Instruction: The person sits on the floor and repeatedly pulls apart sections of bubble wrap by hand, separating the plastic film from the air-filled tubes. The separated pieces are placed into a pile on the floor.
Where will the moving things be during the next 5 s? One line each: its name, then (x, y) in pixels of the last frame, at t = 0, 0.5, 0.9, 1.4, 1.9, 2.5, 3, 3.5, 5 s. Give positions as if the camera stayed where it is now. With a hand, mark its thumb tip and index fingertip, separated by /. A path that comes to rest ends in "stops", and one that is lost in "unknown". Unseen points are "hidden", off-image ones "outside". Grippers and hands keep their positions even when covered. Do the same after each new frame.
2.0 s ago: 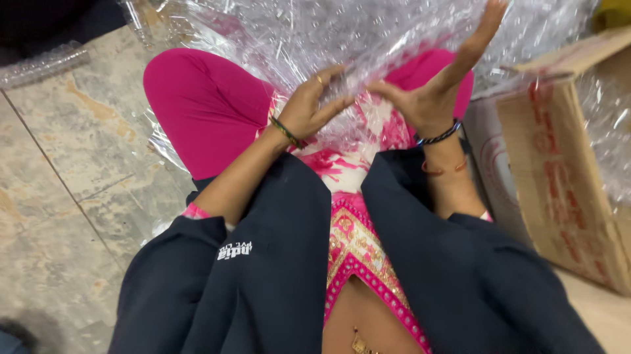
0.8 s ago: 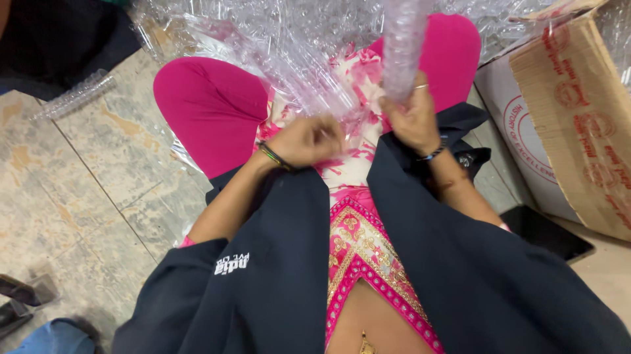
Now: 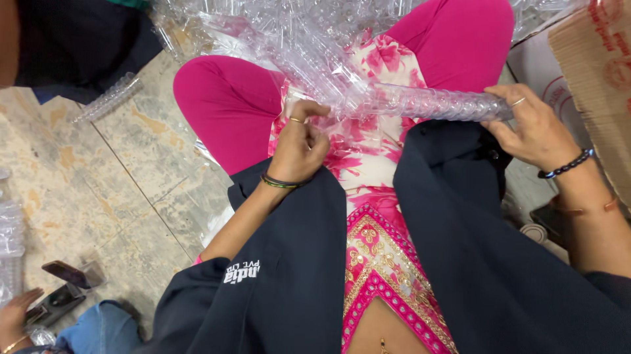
long stack of clear plastic cups: (434, 102) (345, 88) (311, 64) hidden hidden hidden hidden hidden hidden
clear plastic bag of cup stacks: (315, 71) (298, 75) (313, 76) (437, 71) (410, 90) stops
left hand: (322, 137)/(323, 115) (366, 144)/(404, 110) (377, 164)/(428, 134) (459, 220)/(541, 236) (469, 224)/(527, 251) (298, 25)/outside (289, 44)/(291, 20) (306, 37)/outside (337, 30)/outside
right hand: (486, 124)/(491, 90) (393, 130)/(383, 98) (340, 120)/(325, 86) (461, 105)/(503, 21) (443, 138)/(439, 107) (547, 104)/(535, 86) (299, 64)/(312, 43) (316, 24)/outside (400, 21)/(386, 7)

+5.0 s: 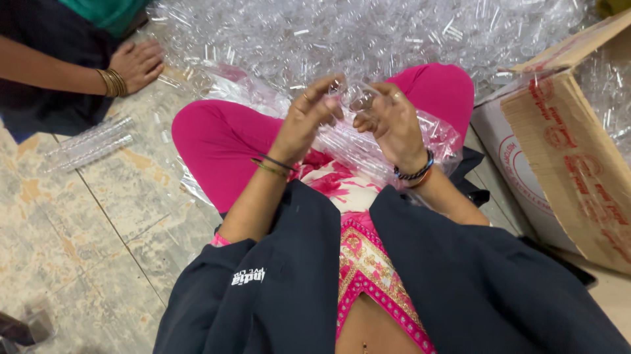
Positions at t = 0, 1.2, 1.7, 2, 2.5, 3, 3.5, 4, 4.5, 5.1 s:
short stack of clear plastic cups: (363, 100) (360, 123) (351, 100) (350, 108) (381, 80) (384, 74) (360, 90) (333, 104) (335, 111) (391, 74)
left hand: (334, 103)/(340, 79) (348, 113)/(341, 75) (334, 97)/(343, 80) (336, 96)/(350, 83) (294, 89)/(320, 67) (345, 110)/(340, 77) (332, 116)/(330, 80) (324, 95)/(325, 77) (319, 92)/(333, 90) (307, 91)/(326, 76)
right hand: (381, 101)/(370, 89) (355, 145)/(351, 118) (352, 117)/(359, 91) (357, 114)/(351, 105) (392, 79)/(382, 63) (400, 75)/(388, 55) (374, 92)/(364, 76) (329, 122)/(344, 88) (328, 126)/(344, 95) (404, 63)/(390, 59)

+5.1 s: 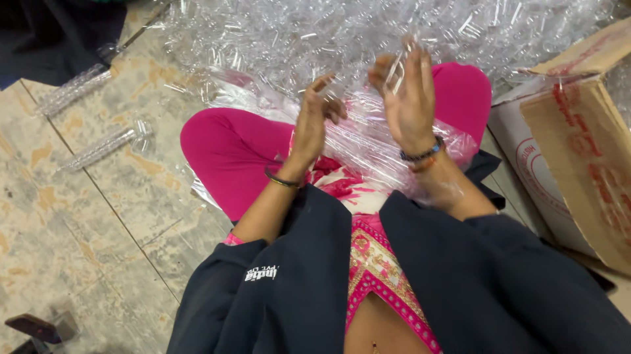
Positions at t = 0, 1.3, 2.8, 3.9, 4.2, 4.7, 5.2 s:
short stack of clear plastic cups: (397, 71) (402, 84) (341, 84) (373, 144) (372, 144) (370, 141) (395, 132)
small clear plastic cup: hidden hidden (231, 105) hidden hidden hidden (322, 124)
left hand: (309, 91)/(329, 73) (181, 56)/(146, 51) (197, 77)/(243, 69) (356, 146)/(361, 132) (348, 141)/(355, 114) (349, 134)/(352, 110) (282, 113)/(323, 98)
right hand: (411, 59)/(396, 54) (390, 95)/(397, 85) (332, 104)/(336, 80) (369, 166)/(378, 115) (382, 159)/(371, 128) (364, 159)/(379, 126) (390, 147)/(398, 111)

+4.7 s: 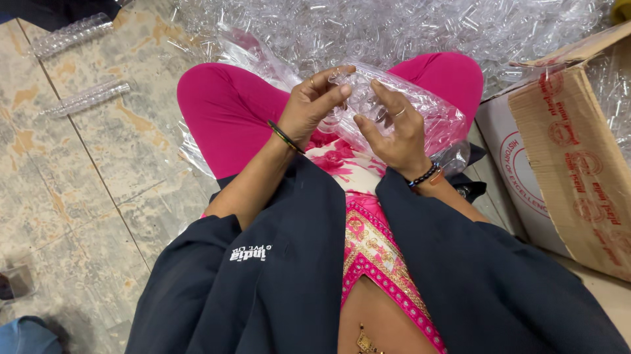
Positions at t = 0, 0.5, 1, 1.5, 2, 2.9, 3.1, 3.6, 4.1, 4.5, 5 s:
short stack of clear plastic cups: (365, 100) (388, 96) (365, 121) (354, 105) (359, 90) (413, 53) (389, 66) (375, 87) (367, 78) (348, 120) (334, 127)
small clear plastic cup: hidden (321, 81) (324, 81) (336, 85) hidden hidden hidden hidden hidden hidden hidden
small clear plastic cup: hidden hidden hidden hidden hidden (343, 15) (352, 21) (363, 58) hidden hidden hidden
left hand: (345, 92)/(351, 73) (284, 62)/(324, 55) (307, 62)/(328, 54) (331, 81)/(343, 71) (334, 83)/(339, 61) outside outside/(360, 1) (350, 57)/(378, 43) (356, 93)/(344, 41) (346, 134)/(344, 92) (304, 64)/(319, 65)
right hand: (357, 120)/(374, 84) (383, 111)/(394, 77) (355, 132)/(360, 100) (359, 123)/(359, 97) (360, 119)/(376, 76) (402, 81)/(429, 47) (373, 91)/(394, 54) (392, 106)/(364, 103) (370, 117)/(381, 79) (353, 111)/(348, 75) (328, 75)/(325, 63)

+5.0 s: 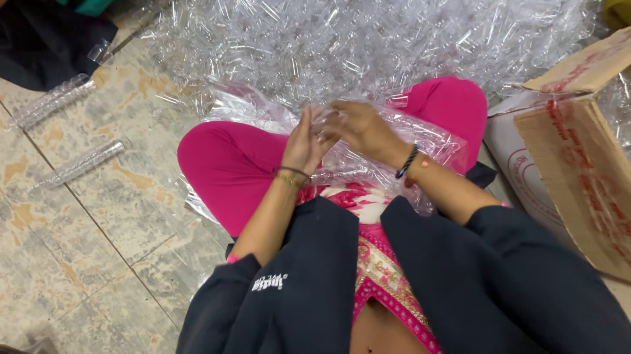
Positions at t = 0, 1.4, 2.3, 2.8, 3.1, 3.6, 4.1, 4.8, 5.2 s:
short stack of clear plastic cups: (325, 120) (356, 116) (364, 116) (363, 119) (365, 114) (383, 106) (370, 105) (395, 94) (357, 101)
left hand: (308, 111)/(322, 107) (335, 104)/(334, 104) (346, 107)/(341, 98) (341, 110)/(343, 105) (338, 109)/(342, 105) (332, 87)/(338, 92) (354, 95)/(361, 86) (345, 107)/(336, 79) (353, 117)/(331, 86)
right hand: (336, 124)/(333, 113) (362, 130)/(368, 111) (364, 135)/(379, 112) (362, 136)/(376, 117) (364, 135)/(378, 110) (386, 112)/(396, 91) (367, 127)/(385, 108) (410, 89)/(395, 80) (365, 112)/(353, 98)

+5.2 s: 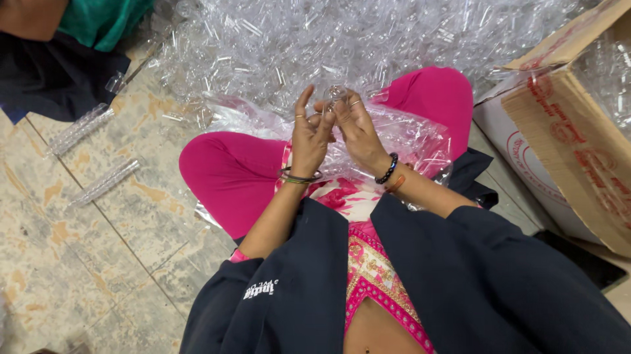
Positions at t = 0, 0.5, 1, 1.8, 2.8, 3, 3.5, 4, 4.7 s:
short stack of clear plastic cups: (337, 172) (337, 172) (337, 172) (337, 172) (337, 172) (337, 172) (337, 172) (330, 167) (324, 166)
short stack of clear plastic cups: (335, 98) (348, 108) (333, 121) (319, 127) (315, 117) (314, 121) (314, 121) (365, 85) (390, 133)
left hand: (332, 113)/(311, 87) (334, 105)/(339, 92) (313, 113)/(315, 106) (303, 126)/(316, 108) (289, 103)/(292, 93) (292, 107)/(304, 97) (301, 115)/(309, 95) (333, 175)/(318, 147) (320, 177)/(313, 160)
right hand: (341, 107)/(332, 96) (335, 123)/(351, 91) (352, 113)/(339, 117) (338, 109)/(315, 112) (312, 135)/(320, 108) (313, 138)/(323, 112) (311, 142)/(319, 112) (382, 76)/(361, 83) (384, 147)/(380, 119)

